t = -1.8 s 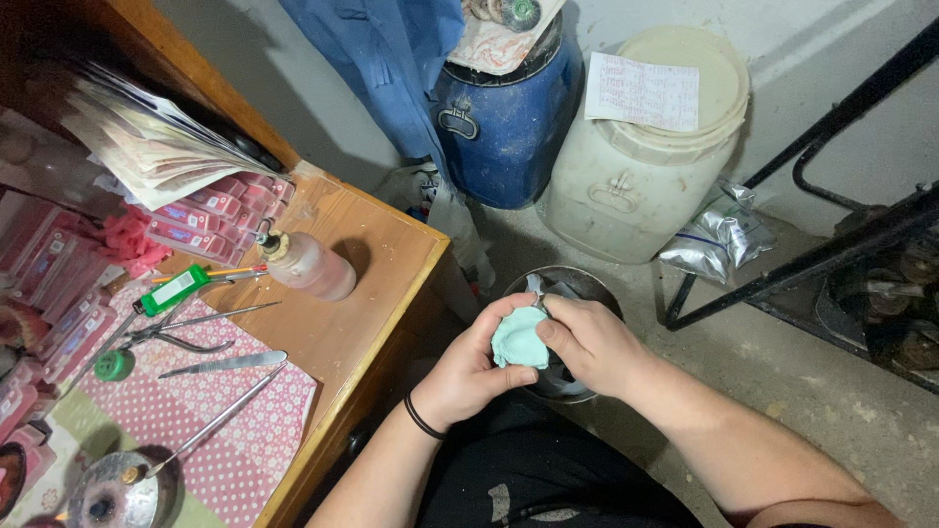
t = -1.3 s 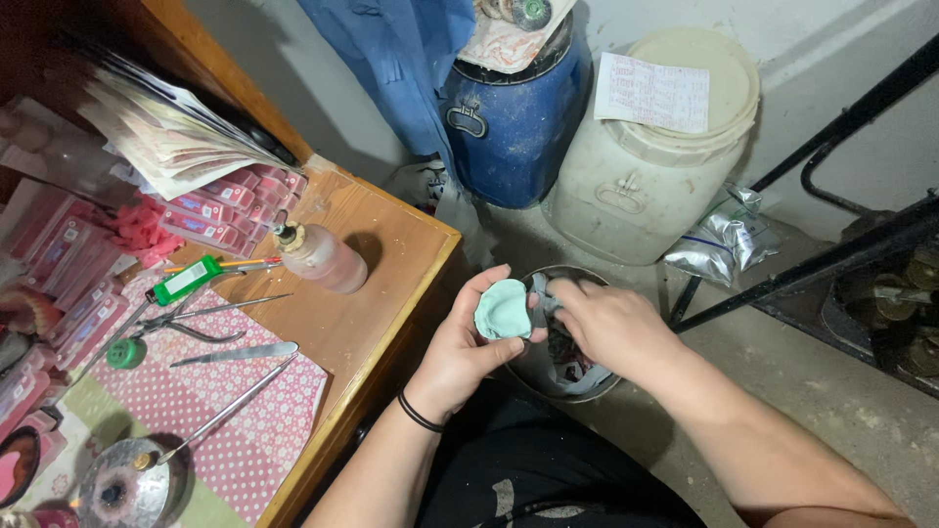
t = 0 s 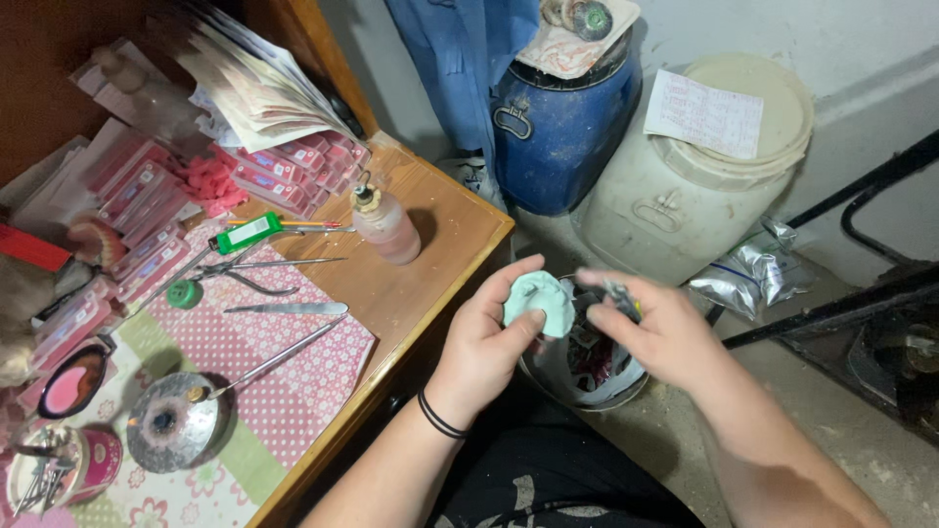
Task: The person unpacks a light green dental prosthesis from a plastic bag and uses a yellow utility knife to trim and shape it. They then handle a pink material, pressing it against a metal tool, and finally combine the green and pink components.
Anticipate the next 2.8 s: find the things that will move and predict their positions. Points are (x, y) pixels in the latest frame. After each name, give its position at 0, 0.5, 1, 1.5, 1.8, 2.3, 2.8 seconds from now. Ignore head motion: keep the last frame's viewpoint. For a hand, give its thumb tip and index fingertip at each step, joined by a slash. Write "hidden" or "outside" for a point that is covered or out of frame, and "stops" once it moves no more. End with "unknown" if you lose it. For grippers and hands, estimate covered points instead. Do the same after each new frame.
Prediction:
light green dental cast: (537, 304) (534, 317) (369, 441) outside outside stops
yellow utility knife: (627, 305) (613, 325) (586, 306) (243, 340) (226, 326) (194, 365) (194, 365)
small round tub of metal bits: (62, 466) (62, 466) (62, 466) (62, 466) (62, 466) (66, 462) (47, 450)
left hand: (539, 316)/(539, 261) (546, 357)/(534, 265) (410, 480)/(380, 383) outside/(164, 493) outside/(105, 515) (100, 484)/outside (87, 464)/outside
right hand: (599, 309)/(584, 269) (573, 322)/(569, 291) (580, 320)/(594, 296) (286, 330)/(243, 302) (274, 321)/(231, 287) (236, 453)/(176, 380) (219, 436)/(167, 360)

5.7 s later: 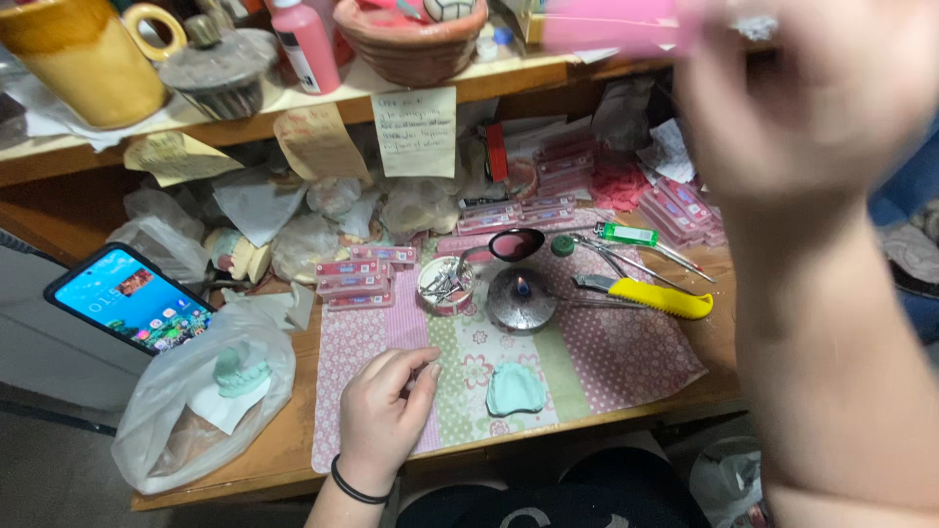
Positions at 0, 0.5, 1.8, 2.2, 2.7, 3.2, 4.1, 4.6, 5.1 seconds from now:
yellow utility knife: (648, 295) (648, 295) (721, 277) (708, 271) stops
pink wax sheet: (613, 26) (516, 362) (496, 331) (508, 336) (536, 285) (552, 273) (516, 310) (518, 304) (520, 316)
left hand: (435, 366)/(437, 356) (504, 362)/(495, 342) (471, 329)/(472, 351) (480, 332)/(484, 351) (490, 302)/(485, 336) (481, 303)/(477, 335) (493, 313)/(490, 337) (492, 305)/(489, 329) (500, 333)/(491, 323)
right hand: (715, 96)/(684, 92) (572, 370)/(552, 343) (672, 262)/(672, 251) (641, 285)/(641, 279) (564, 293)/(581, 281) (581, 282)/(602, 273) (547, 311)/(568, 302) (563, 296)/(582, 296) (560, 309)/(554, 317)

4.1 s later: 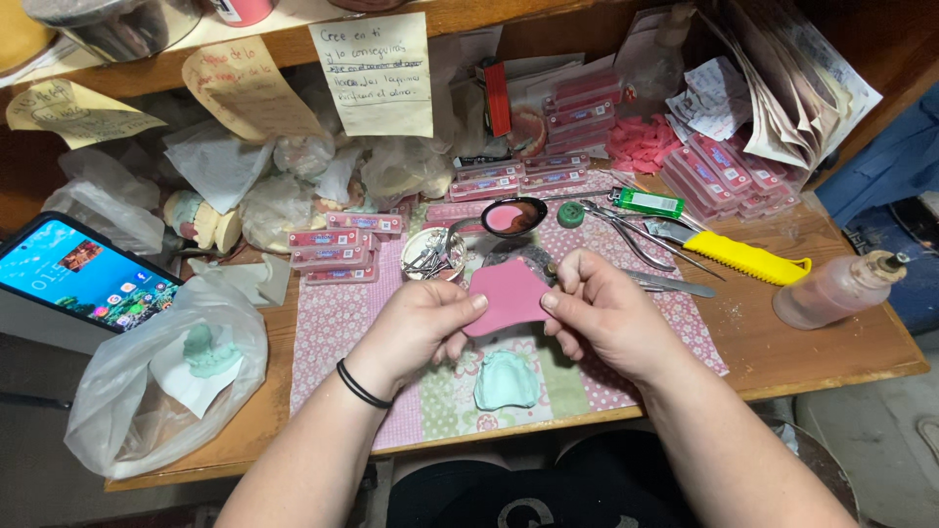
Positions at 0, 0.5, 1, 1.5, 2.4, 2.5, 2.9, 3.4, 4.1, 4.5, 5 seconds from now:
pink wax sheet: (508, 296) (511, 288) (511, 304) (535, 281) (528, 275) (547, 263) (515, 303) (502, 297) (522, 294) (524, 280) (536, 266)
left hand: (482, 299)/(478, 324) (481, 289)/(478, 315) (488, 322)/(478, 311) (460, 294)/(465, 295) (462, 277)/(451, 296) (463, 276)/(452, 298) (470, 277)/(471, 307) (461, 275)/(468, 295) (478, 309)/(494, 300) (474, 296)/(465, 289) (477, 287)/(471, 312)
right hand: (542, 298)/(567, 289) (562, 281)/(584, 281) (557, 298)/(551, 305) (572, 282)/(592, 273) (567, 273)/(589, 267) (576, 267)/(599, 263) (553, 294)/(577, 286) (556, 288)/(579, 280) (565, 292)/(569, 282) (560, 286)/(582, 273) (562, 281)/(582, 274)

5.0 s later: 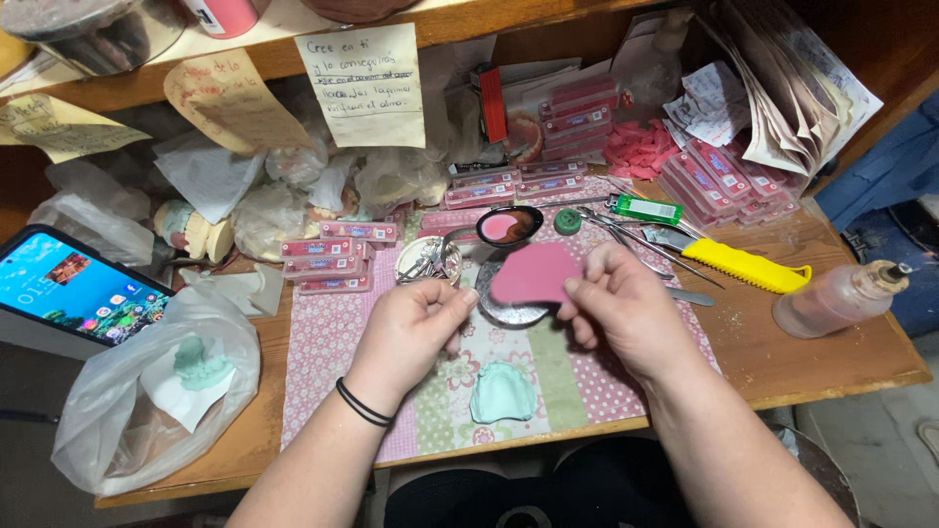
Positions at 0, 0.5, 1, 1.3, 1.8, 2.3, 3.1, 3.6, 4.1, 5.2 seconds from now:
pink wax sheet: (534, 274) (499, 301) (507, 294) (518, 310) (523, 291) (550, 271) (485, 301) (516, 298) (540, 270) (487, 287)
left hand: (473, 295)/(467, 321) (468, 298)/(472, 318) (475, 303)/(478, 315) (473, 308)/(480, 304) (466, 301)/(445, 305) (463, 291)/(440, 310) (457, 284)/(462, 309) (477, 314)/(487, 302) (460, 300)/(440, 301) (453, 286)/(463, 308)
right hand: (560, 290)/(580, 282) (547, 303)/(567, 296) (569, 280)/(577, 289) (564, 293)/(559, 281) (564, 290)/(583, 273) (577, 278)/(595, 269) (556, 295)/(576, 286) (556, 305)/(567, 294) (570, 284)/(593, 277) (561, 288)/(584, 283)

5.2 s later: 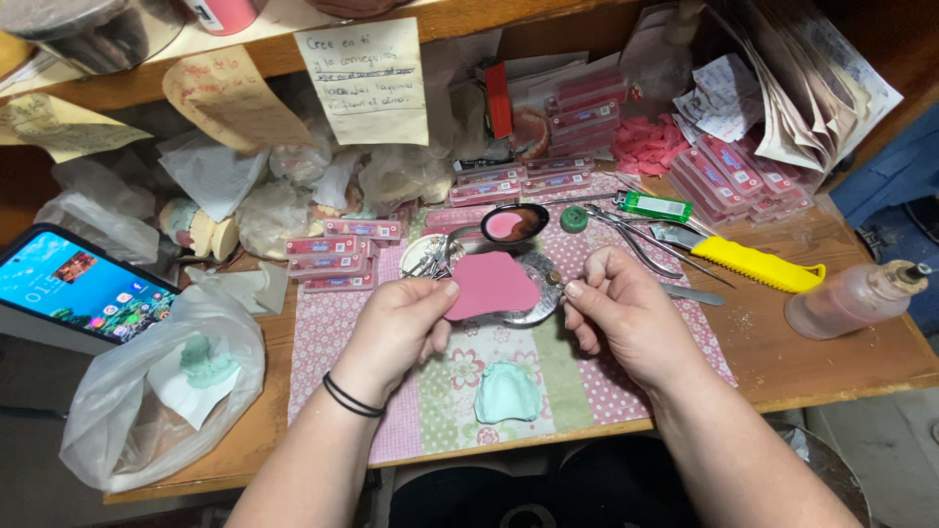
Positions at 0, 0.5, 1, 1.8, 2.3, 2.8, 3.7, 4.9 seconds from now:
pink wax sheet: (490, 286) (527, 321) (533, 287) (492, 296) (493, 302) (519, 298) (505, 297) (466, 273)
left hand: (456, 285)/(466, 307) (478, 313)/(493, 306) (460, 298)/(457, 289) (456, 283)/(461, 301) (458, 283)/(463, 306) (473, 314)/(489, 307) (469, 293)/(471, 316) (423, 275)/(429, 294)
right hand: (565, 287)/(588, 282) (561, 298)/(569, 284) (569, 276)/(590, 267) (554, 284)/(577, 275) (561, 282)/(584, 276) (559, 297)/(577, 285) (549, 296)/(572, 288) (511, 346)/(539, 250)

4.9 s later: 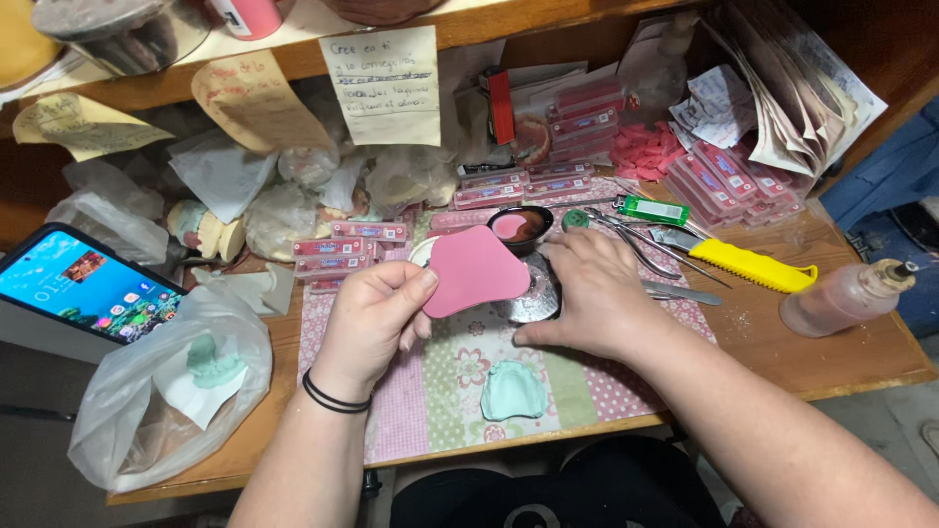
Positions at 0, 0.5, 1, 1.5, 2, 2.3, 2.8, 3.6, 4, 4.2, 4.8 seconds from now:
pink wax sheet: (474, 271) (517, 313) (549, 299) (527, 308) (524, 307) (517, 301) (542, 318) (554, 292) (516, 314) (517, 302) (545, 281)
round metal alcohol burner: (528, 289) (531, 310) stops
left hand: (433, 273)/(438, 292) (479, 309)/(479, 330) (481, 293)/(479, 329) (489, 301)/(481, 334) (484, 305)/(485, 329) (480, 305)/(479, 327) (484, 311)/(490, 306) (469, 299)/(455, 303) (480, 295)/(476, 275) (477, 303)/(475, 290) (502, 298)/(495, 308)
right hand: (516, 343)/(543, 250) (591, 325)/(584, 276) (588, 308)/(612, 301) (564, 316)/(590, 305) (599, 298)/(622, 299) (596, 298)/(594, 307) (588, 306)/(607, 293) (593, 292)/(617, 283) (566, 305)/(585, 293) (566, 308)/(563, 289) (597, 289)/(597, 291)

